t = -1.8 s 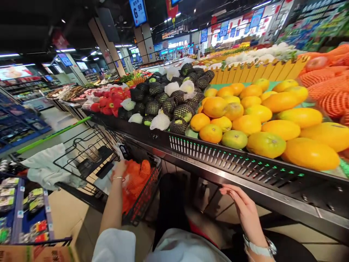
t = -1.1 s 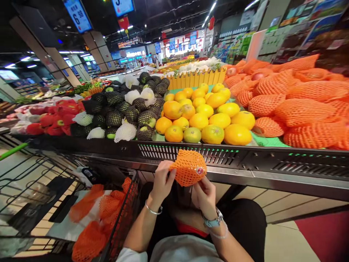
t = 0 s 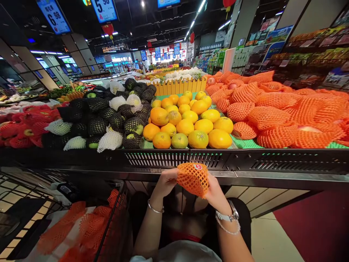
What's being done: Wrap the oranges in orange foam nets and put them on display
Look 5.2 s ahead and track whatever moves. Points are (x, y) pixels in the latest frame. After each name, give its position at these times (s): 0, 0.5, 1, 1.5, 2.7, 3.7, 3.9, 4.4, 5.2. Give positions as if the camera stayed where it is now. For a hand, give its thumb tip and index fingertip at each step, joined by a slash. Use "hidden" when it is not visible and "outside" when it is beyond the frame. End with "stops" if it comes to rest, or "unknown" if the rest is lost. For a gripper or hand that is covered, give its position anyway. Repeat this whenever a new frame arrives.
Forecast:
orange foam net with red sticker: (193, 179) (174, 144) (171, 148) (191, 162) (189, 176) (188, 161) (185, 162) (180, 175) (192, 170)
yellow-green oval fruit: (198, 140) (197, 138) (197, 137) (214, 157) (195, 175) (188, 162) (185, 163) (180, 175) (192, 173)
left hand: (184, 182)/(188, 184) (169, 148)/(166, 138) (169, 157)/(164, 149) (178, 173)/(183, 176) (173, 168)/(178, 158) (199, 173)/(171, 149) (198, 172)/(172, 150) (172, 188)/(167, 154) (174, 175)/(178, 168)
right hand: (193, 181)/(190, 170) (196, 144)/(197, 131) (193, 142)/(197, 128) (224, 162)/(219, 150) (208, 178)/(205, 166) (191, 172)/(193, 160) (189, 172)/(186, 162) (176, 185)/(204, 161) (184, 185)/(205, 163)

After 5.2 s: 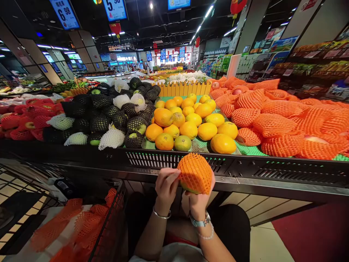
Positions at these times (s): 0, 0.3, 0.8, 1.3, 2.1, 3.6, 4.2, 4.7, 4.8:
orange foam net with red sticker: (195, 173) (204, 178) (200, 173) (185, 167) (201, 137) (202, 141) stops
yellow-green oval fruit: (195, 176) (204, 179) (199, 174) (185, 168) (202, 137) (202, 141) stops
orange foam net: hidden hidden hidden hidden hidden (98, 177) (183, 169) (159, 171) (152, 172)
left hand: (176, 177)/(181, 171) (184, 189)/(189, 188) (170, 186)/(176, 174) (190, 183)/(164, 157) (187, 152)/(187, 139) (98, 181)/(96, 180) (179, 172)/(178, 172) (150, 173)/(150, 176) (144, 174)/(144, 176)
right hand: (186, 188)/(207, 167) (193, 187)/(216, 172) (197, 183)/(215, 168) (203, 179)/(196, 160) (198, 145)/(202, 127) (176, 173)/(172, 175) (191, 178)/(196, 162) (186, 221)/(182, 214) unknown

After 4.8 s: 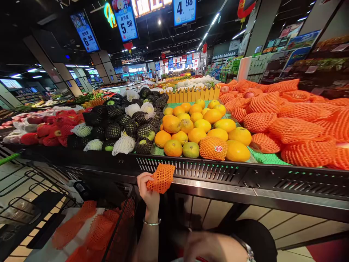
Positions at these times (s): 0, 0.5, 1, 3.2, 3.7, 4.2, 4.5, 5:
orange foam net: (161, 178) (161, 189) (176, 208) (202, 193) (202, 189) (202, 184) (202, 188) (190, 197)
left hand: (153, 180)/(153, 182) (150, 187)/(152, 190) (164, 200)/(169, 207) unknown

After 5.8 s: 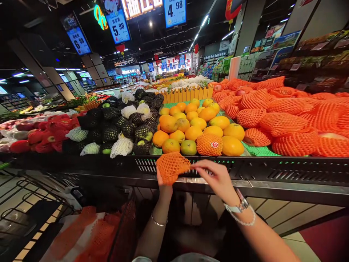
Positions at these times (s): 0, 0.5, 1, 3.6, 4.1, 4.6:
orange foam net: (172, 167) (161, 161) (169, 167) (177, 180) (184, 183) (185, 176)
large orange oval fruit: (168, 123) (166, 123) (194, 145) hidden (188, 173) (187, 170)
left hand: (162, 165)/(165, 158) (153, 157)/(157, 150) (162, 159)/(170, 156) unknown
right hand: (195, 168)/(190, 166) (164, 132)/(168, 116) (200, 146)/(201, 135) (199, 182)/(200, 187) (211, 174)/(213, 178) (202, 172)/(201, 157)

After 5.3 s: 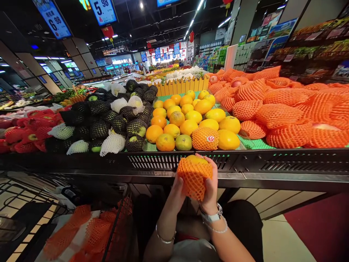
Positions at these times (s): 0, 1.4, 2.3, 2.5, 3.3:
orange foam net: (194, 178) (197, 183) (196, 186) (195, 189) (197, 182)
large orange oval fruit: (195, 172) hidden (198, 183) (196, 184) (198, 180)
left hand: (178, 175)/(185, 163) (171, 166)/(176, 163) (185, 192)/(184, 165) (183, 180)/(190, 169) (192, 187)/(185, 158)

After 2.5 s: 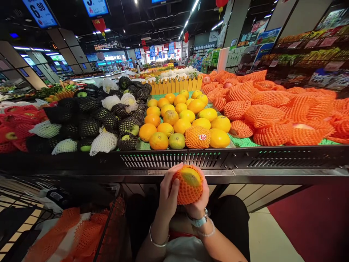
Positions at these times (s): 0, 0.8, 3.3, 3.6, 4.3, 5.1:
orange foam net: (188, 186) (190, 180) (193, 111) stops
large orange oval fruit: (189, 182) (191, 178) (192, 111) stops
orange foam net: hidden hidden hidden hidden (169, 187) (185, 190)
left hand: (176, 177)/(183, 167) (185, 184)/(179, 156) unknown

